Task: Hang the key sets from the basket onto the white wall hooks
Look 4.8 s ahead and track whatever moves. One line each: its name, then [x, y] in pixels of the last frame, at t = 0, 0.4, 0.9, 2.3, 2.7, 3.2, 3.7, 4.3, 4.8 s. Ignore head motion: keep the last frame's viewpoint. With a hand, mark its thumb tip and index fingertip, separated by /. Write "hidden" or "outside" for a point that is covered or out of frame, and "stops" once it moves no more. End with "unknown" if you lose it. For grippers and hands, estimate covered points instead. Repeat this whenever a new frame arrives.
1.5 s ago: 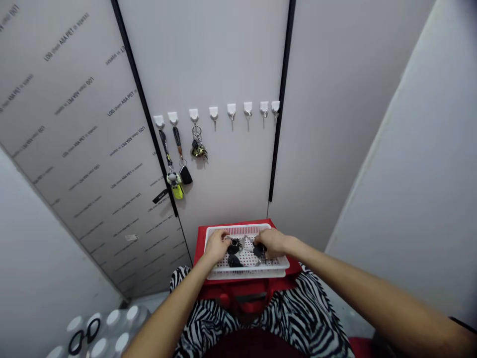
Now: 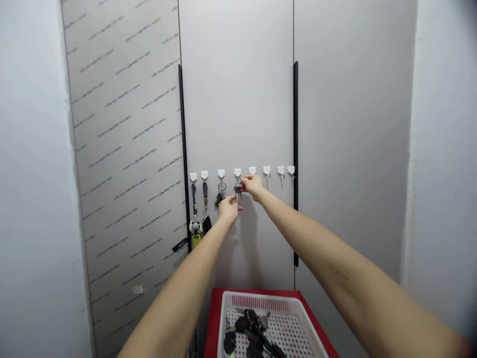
black keys on chain of rings: hidden hidden [267, 341] [268, 295] [261, 276] [263, 199] [260, 200] stops
black-headed keys on ring: hidden hidden hidden hidden hidden hidden hidden [258, 317] [260, 269]
left hand: [237, 204]/[238, 197] [237, 231]/[238, 225] unknown
right hand: [240, 180]/[240, 180] [241, 196]/[240, 196] outside/[271, 357] [265, 282]/[266, 281] [258, 261]/[253, 262] [259, 184]/[257, 189] unknown

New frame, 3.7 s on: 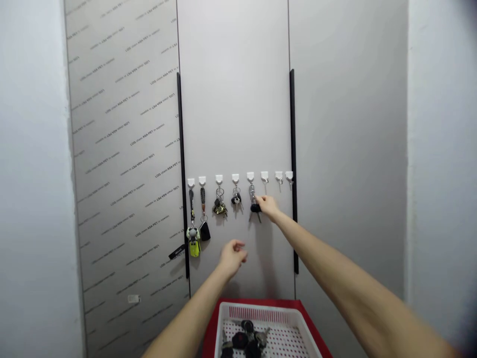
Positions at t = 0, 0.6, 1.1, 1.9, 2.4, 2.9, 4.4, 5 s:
black-headed keys on ring: hidden [255, 330] [255, 279] [260, 260] [269, 191] [266, 196] stops
bunch of black and silver keys: hidden hidden [260, 350] [260, 350] [260, 350] [260, 350] [281, 248] [281, 188]
left hand: [246, 257]/[246, 250] [254, 333]/[255, 325] [253, 276]/[258, 260] [259, 257]/[259, 240] [262, 234]/[259, 222] [253, 277]/[253, 264] [269, 253]/[272, 250] [275, 220]/[276, 213]

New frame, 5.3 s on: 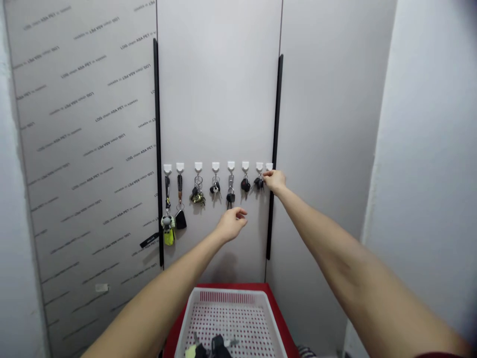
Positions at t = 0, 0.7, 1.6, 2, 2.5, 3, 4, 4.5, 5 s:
lanyard keychain with neon green tag: [168, 226] [168, 226] [168, 226] [168, 226] [168, 226] [168, 226] [175, 220] [159, 176] [174, 219]
black key fob with brown strap: [180, 215] [180, 215] [180, 215] [180, 215] [180, 215] [180, 215] [180, 215] [170, 169] [170, 188]
bunch of brass and black keys: [198, 195] [198, 195] [198, 195] [198, 195] [198, 195] [198, 195] [194, 194] [189, 177] [216, 283]
black-headed key set: hidden [216, 350] [232, 351] [261, 221] [271, 180] [269, 185] stops
left hand: [244, 220]/[246, 215] [206, 345]/[212, 351] [199, 332]/[208, 324] [241, 255]/[244, 249] [247, 231]/[249, 227] [202, 210]/[189, 185] [177, 202]/[173, 199] [160, 148]/[156, 142] [172, 194]/[169, 191]
right hand: [265, 176]/[261, 174] [221, 355]/[218, 348] [226, 332]/[226, 342] [259, 212]/[257, 216] [271, 174]/[271, 178] [241, 202]/[252, 177] [197, 188]/[196, 191] [189, 155]/[190, 154] [207, 255]/[207, 256]

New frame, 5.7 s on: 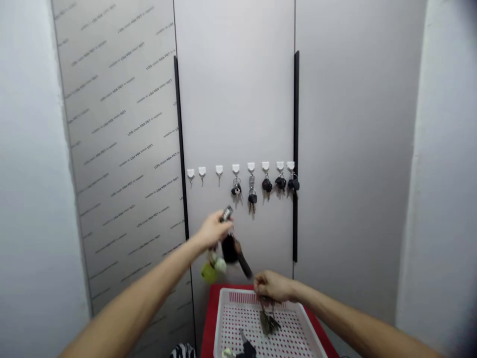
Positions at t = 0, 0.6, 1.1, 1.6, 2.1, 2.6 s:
lanyard keychain with neon green tag: [214, 262] [240, 323] [240, 323] [240, 323] [240, 323] hidden
black key fob with brown strap: [232, 251] [258, 315] [258, 315] [258, 315] [258, 315] hidden
bunch of brass and black keys: [268, 319] [281, 337] [281, 337] [281, 337] [281, 337] hidden
small silver and black key bunch: [236, 190] [237, 192] [231, 171] [238, 166] [237, 175] [237, 162]
black keys on chain of rings: [252, 197] [253, 194] [255, 193] [269, 308] [269, 308] hidden
black-headed keys on ring: [267, 185] [267, 185] [267, 185] [267, 185] [267, 184] [283, 159]
left hand: [232, 226]/[233, 222] [242, 197]/[232, 192] [225, 166]/[229, 167] [233, 161]/[237, 162] [227, 163]/[230, 162] [233, 155]/[237, 151]
right hand: [261, 291]/[258, 293] [256, 188]/[254, 193] [249, 183]/[248, 185] [269, 210]/[265, 209] [267, 180]/[269, 180] [283, 160]/[281, 160]

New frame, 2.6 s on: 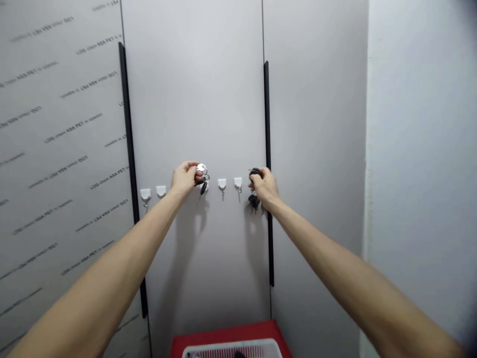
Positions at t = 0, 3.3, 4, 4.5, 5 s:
right hand: [255, 178]/[253, 177] outside/[253, 351] outside/[253, 346] [257, 355]/[248, 350] [256, 352]/[253, 355]

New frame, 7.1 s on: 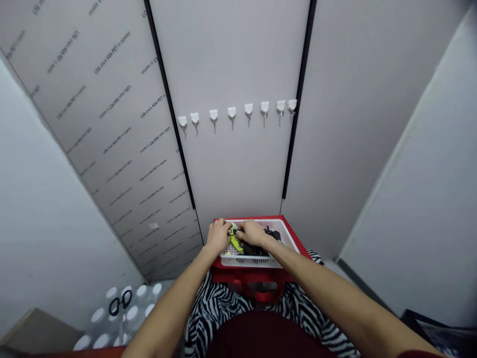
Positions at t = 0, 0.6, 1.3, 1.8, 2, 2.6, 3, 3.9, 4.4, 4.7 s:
lanyard keychain with neon green tag: [235, 241] [238, 237] [235, 223] [190, 181] [192, 175] [193, 179] stops
black key fob with brown strap: hidden hidden hidden hidden hidden hidden hidden [243, 224] [240, 232] [229, 211]
left hand: [229, 236]/[232, 229] [240, 211]/[240, 207] [233, 195]/[233, 194] [186, 150]/[185, 153] [183, 145]/[181, 148] [188, 172]/[186, 167] [238, 244]/[241, 242] [241, 216]/[239, 215] [232, 206]/[232, 205] [220, 187]/[219, 186]
right hand: [238, 235]/[241, 236] [240, 203]/[241, 199] [229, 178]/[231, 176] [182, 133]/[184, 131] [181, 130]/[182, 128] [192, 153]/[192, 151] [246, 237]/[243, 234] [238, 207]/[239, 212] [233, 211]/[232, 210] [225, 186]/[225, 189]

